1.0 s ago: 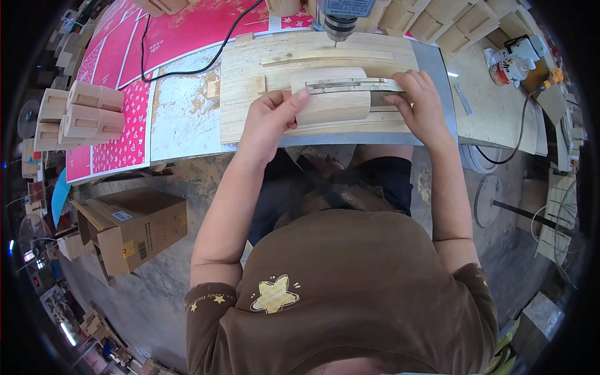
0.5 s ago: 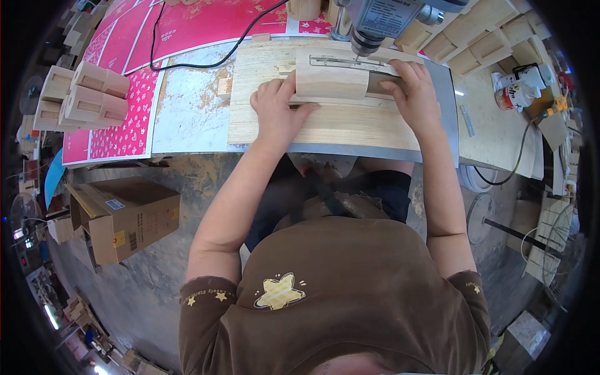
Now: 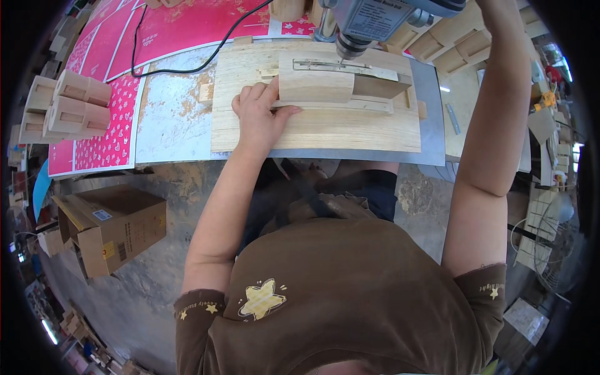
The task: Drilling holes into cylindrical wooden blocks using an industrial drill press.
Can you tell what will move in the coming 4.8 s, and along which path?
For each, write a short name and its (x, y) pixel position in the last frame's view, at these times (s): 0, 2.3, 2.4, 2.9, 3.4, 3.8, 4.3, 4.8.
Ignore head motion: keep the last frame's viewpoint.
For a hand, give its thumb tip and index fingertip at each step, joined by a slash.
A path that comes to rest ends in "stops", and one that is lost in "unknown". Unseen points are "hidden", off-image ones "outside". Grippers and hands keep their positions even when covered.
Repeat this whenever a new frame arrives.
slotted cylindrical wooden block: (316, 78) (345, 79) (346, 80) (289, 103) (275, 122) (334, 98) (323, 76) (321, 77)
wooden sliding jig with guide strip: (377, 87) (401, 90) (401, 90) (371, 103) (364, 117) (384, 104) (384, 88) (381, 88)
left hand: (299, 111)/(285, 78) (323, 107)/(312, 82) (324, 105)/(313, 82) (265, 133)/(253, 115) (250, 105)/(252, 122) (317, 130)/(297, 100) (299, 110)/(286, 79) (298, 111)/(286, 80)

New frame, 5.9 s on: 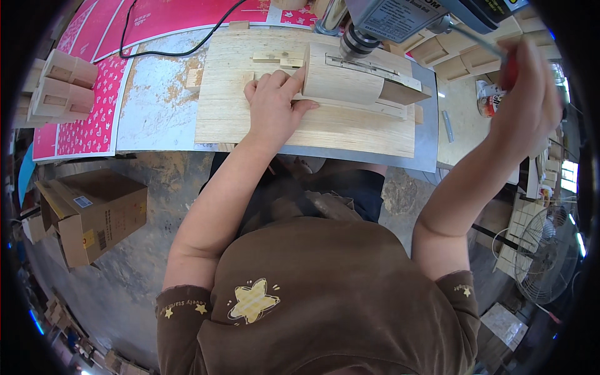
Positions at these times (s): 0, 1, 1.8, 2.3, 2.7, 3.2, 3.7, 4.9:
slotted cylindrical wooden block: (344, 75) (344, 74) (166, 103) hidden hidden hidden hidden hidden
slotted cylindrical wooden block: hidden hidden hidden outside outside outside outside (310, 119)
wooden sliding jig with guide strip: (400, 91) (401, 93) (356, 110) (351, 112) (355, 116) (344, 123) hidden (362, 121)
left hand: (315, 105)/(304, 71) (316, 99)/(310, 76) (142, 102)/(140, 93) unknown
right hand: (522, 38)/(499, 34) outside (394, 115)/(402, 99) (396, 126)/(404, 110) (398, 134)/(407, 116) (384, 138)/(395, 121) unknown

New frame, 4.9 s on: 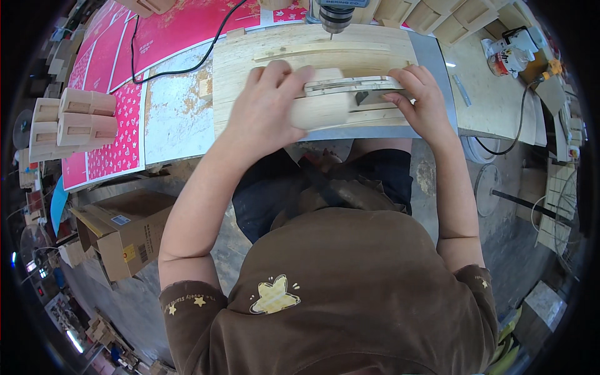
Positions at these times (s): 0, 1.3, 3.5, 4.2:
slotted cylindrical wooden block: (314, 99) (317, 59) (343, 55) (243, 90)
wooden sliding jig with guide strip: (369, 96) (380, 61) (402, 60) (369, 75)
left hand: (293, 124)/(309, 73) (297, 97)/(283, 66) (329, 89)/(311, 64) (239, 106)/(230, 102)

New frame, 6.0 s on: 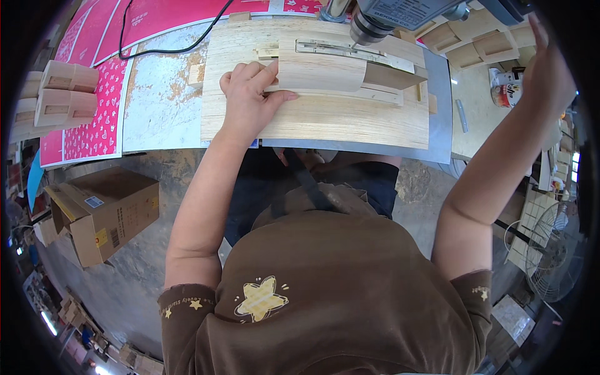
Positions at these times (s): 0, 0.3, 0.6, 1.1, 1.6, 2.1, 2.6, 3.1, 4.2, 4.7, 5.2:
slotted cylindrical wooden block: (322, 63) (322, 62) (323, 64) (321, 62) (353, 65) (354, 66) (355, 65) (306, 79) (345, 87) (323, 61) (325, 62)
wooden sliding jig with guide strip: (388, 76) (388, 77) (390, 78) (389, 76) (415, 80) (404, 81) (415, 82) (378, 86) (397, 97) (384, 74) (391, 77)
drill press feed lever with red grip: (506, 15) (492, 33) (470, 60) (508, 23) (512, 34) (447, 56) hidden hidden hidden hidden hidden
left hand: (294, 97)/(286, 65) (292, 97)/(283, 74) (291, 98)/(285, 65) (291, 98)/(283, 69) (320, 97)/(312, 65) (319, 96)/(314, 64) (327, 93)/(317, 72) (282, 111)/(267, 94) (317, 111)/(297, 82) (295, 96)/(282, 63) (295, 95)/(284, 62)

